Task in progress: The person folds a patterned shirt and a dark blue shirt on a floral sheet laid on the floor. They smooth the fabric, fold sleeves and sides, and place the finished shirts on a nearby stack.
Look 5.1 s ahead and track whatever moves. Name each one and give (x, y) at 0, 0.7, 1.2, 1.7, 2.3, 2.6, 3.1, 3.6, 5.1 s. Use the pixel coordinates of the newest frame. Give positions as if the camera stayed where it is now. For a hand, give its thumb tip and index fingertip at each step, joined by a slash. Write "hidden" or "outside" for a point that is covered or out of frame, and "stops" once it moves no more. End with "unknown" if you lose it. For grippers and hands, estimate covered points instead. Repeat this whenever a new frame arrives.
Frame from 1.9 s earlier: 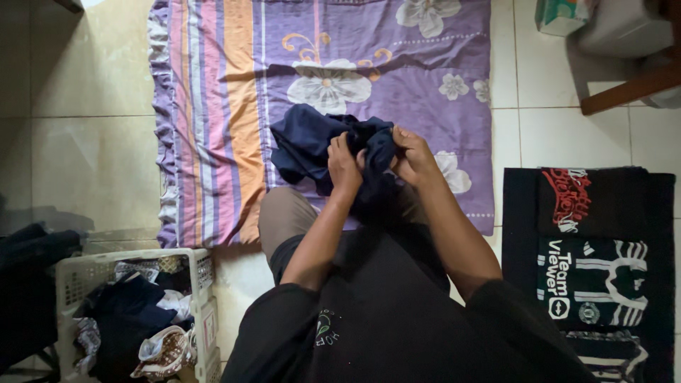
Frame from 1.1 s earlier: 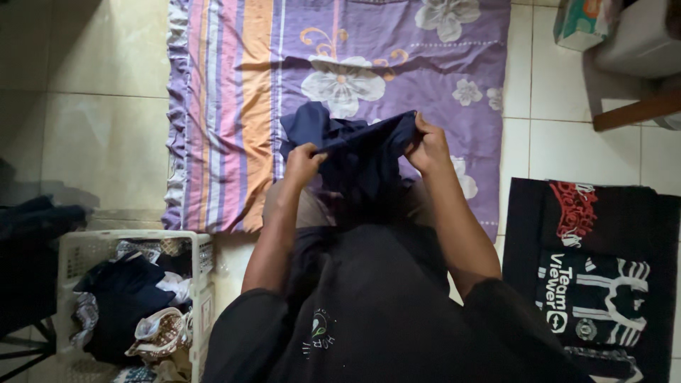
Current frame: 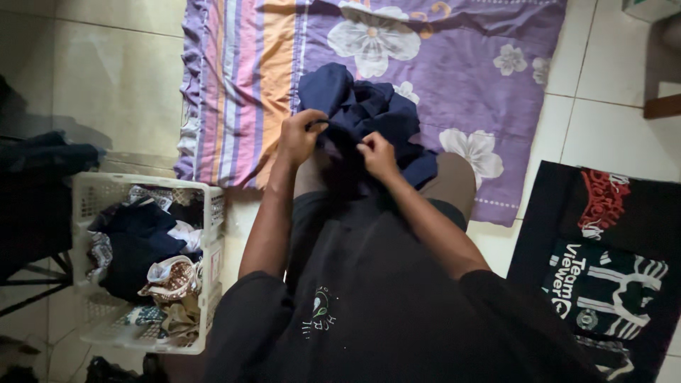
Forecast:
dark blue shirt: (362, 117) (362, 129) (358, 132) (354, 133) (355, 132) (353, 124) (353, 121) (353, 122) (368, 131)
left hand: (324, 126)/(322, 115) (327, 131)/(333, 130) (328, 149)/(333, 144) (329, 167)/(331, 164) (350, 155)/(347, 153) (371, 143)/(369, 142) (376, 139)/(374, 139) (376, 141)/(377, 139) (370, 117)/(369, 111)
right hand: (360, 144)/(365, 142) (394, 132)/(396, 143) (394, 153)/(391, 145) (390, 173)/(405, 165) (395, 167)/(399, 169) (385, 149)/(388, 148) (385, 144)/(390, 146) (382, 142)/(383, 143) (374, 150)/(377, 147)

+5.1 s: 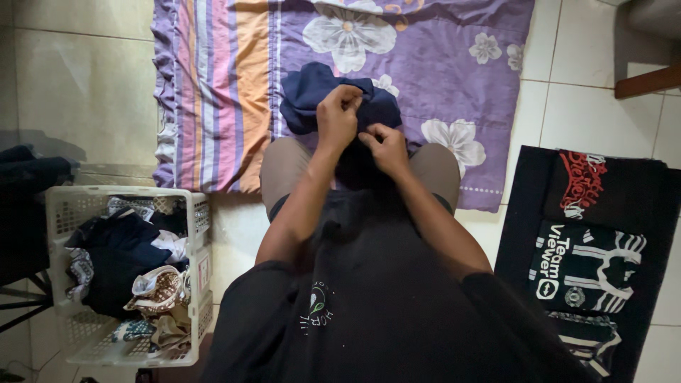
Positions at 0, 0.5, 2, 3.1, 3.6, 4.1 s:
dark blue shirt: (356, 115) (356, 107) (358, 136) (356, 107) (357, 114) (360, 113)
left hand: (358, 100)/(357, 94) (360, 124)/(357, 111) (361, 111)/(361, 93) (364, 123)/(359, 117) (354, 123)/(353, 123) (369, 126)/(362, 119)
right hand: (363, 135)/(366, 132) (391, 113)/(390, 112) (373, 110)/(372, 113) (373, 99)/(372, 97) (377, 92)/(376, 92) (375, 99)/(375, 99)

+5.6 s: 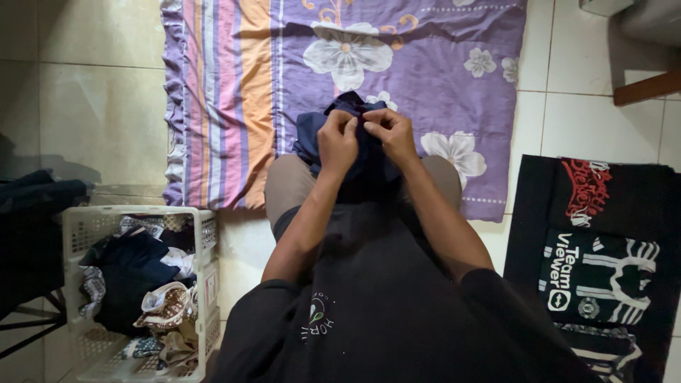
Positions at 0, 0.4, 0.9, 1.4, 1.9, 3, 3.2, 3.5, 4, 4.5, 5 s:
dark blue shirt: (361, 145) (360, 142) (371, 153) (374, 151) (374, 150) (362, 148) (359, 147) (355, 144) (356, 122) (359, 130) (359, 137)
left hand: (354, 118)/(350, 119) (347, 121)/(347, 118) (365, 128)/(364, 127) (370, 126)/(370, 124) (366, 125)/(367, 122) (362, 119)/(362, 116) (362, 117)/(360, 112) (354, 107)/(353, 103) (368, 143)/(365, 131) (344, 124)/(342, 118) (326, 102)/(324, 100)
right hand: (369, 124)/(368, 117) (384, 126)/(384, 121) (385, 121)/(385, 126) (380, 118)/(379, 124) (378, 122)/(377, 126) (368, 126)/(370, 128) (373, 126)/(373, 124) (367, 142)/(374, 144) (391, 130)/(387, 109) (414, 118)/(411, 101) (408, 114)/(410, 119)

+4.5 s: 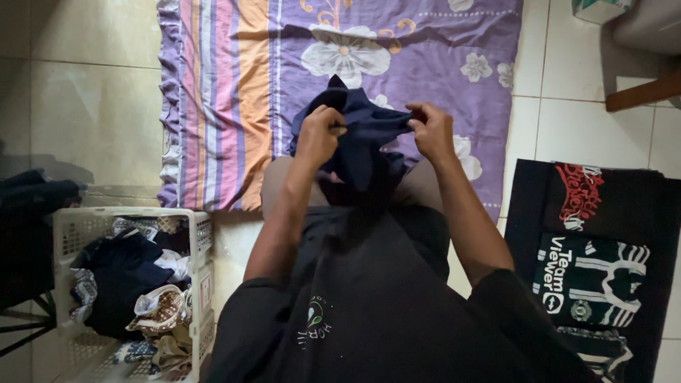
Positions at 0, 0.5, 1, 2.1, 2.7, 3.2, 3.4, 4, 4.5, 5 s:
dark blue shirt: (356, 133) (357, 140) (342, 106) (340, 112) (339, 112) (340, 112) (339, 111) (327, 119) (355, 133) (346, 123)
left hand: (343, 127)/(340, 121) (325, 105)/(322, 103) (364, 116)/(367, 109) (359, 124)/(359, 123) (358, 125)/(357, 126) (367, 120)/(363, 122) (364, 118)/(363, 119) (368, 118)/(365, 107) (356, 109)/(355, 99) (355, 138)/(354, 130)
right hand: (411, 122)/(408, 105) (404, 118)/(406, 123) (373, 119)/(375, 117) (367, 127)/(371, 123) (372, 128)/(369, 125) (370, 125)/(373, 122) (367, 127)/(371, 125) (373, 128)/(373, 123) (373, 145)/(380, 147) (388, 126)/(392, 129)

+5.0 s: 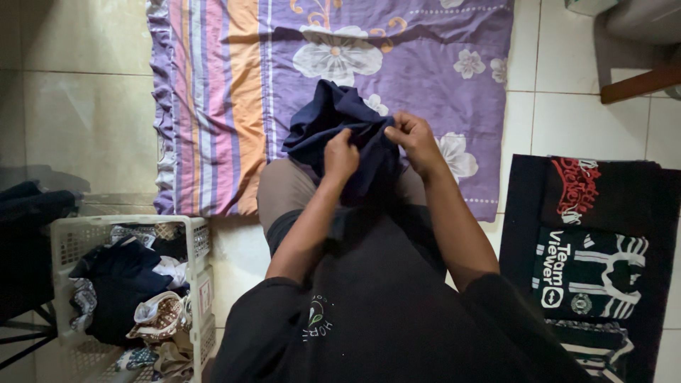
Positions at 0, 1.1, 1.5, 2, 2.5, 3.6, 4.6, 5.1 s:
dark blue shirt: (345, 126) (343, 116) (345, 113) (342, 112) (339, 112) (336, 111) (328, 117) (352, 134)
left hand: (354, 140)/(353, 132) (363, 130)/(363, 132) (360, 128)/(356, 131) (360, 125)/(356, 126) (358, 125)/(356, 126) (356, 121)/(357, 124) (363, 135)/(363, 121) (354, 119)/(355, 112)
right hand: (387, 129)/(391, 131) (368, 132)/(374, 132) (365, 133)/(373, 133) (366, 130)/(369, 130) (371, 132)/(367, 131) (361, 131)/(365, 132) (375, 132)/(372, 132) (359, 146)/(368, 125)

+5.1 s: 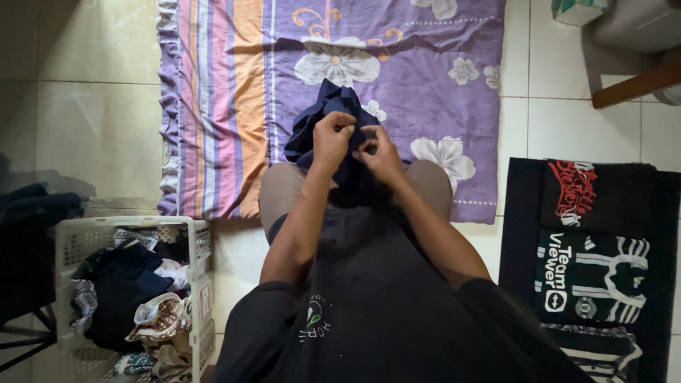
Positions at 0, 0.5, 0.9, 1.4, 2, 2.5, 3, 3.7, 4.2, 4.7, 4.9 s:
dark blue shirt: (350, 141) (357, 146) (349, 140) (351, 142) (354, 146) (339, 120) (338, 120) (337, 121) (334, 122) (334, 134) (336, 137)
left hand: (351, 127)/(352, 120) (356, 136)/(357, 122) (340, 138)/(336, 137) (319, 115)/(310, 112) (353, 132)/(349, 129) (360, 131)/(357, 133) (359, 132)/(356, 135) (359, 133)/(355, 135) (358, 130)/(354, 134) (360, 150)/(357, 152) (361, 164)/(358, 160)
right hand: (357, 153)/(365, 133) (378, 132)/(374, 131) (391, 132)/(387, 116) (399, 135)/(403, 134) (369, 140)/(371, 138) (363, 141)/(367, 141) (367, 137)/(370, 134) (371, 139)/(369, 139) (364, 139)/(368, 139) (371, 141)/(369, 154) (363, 150)/(363, 156)

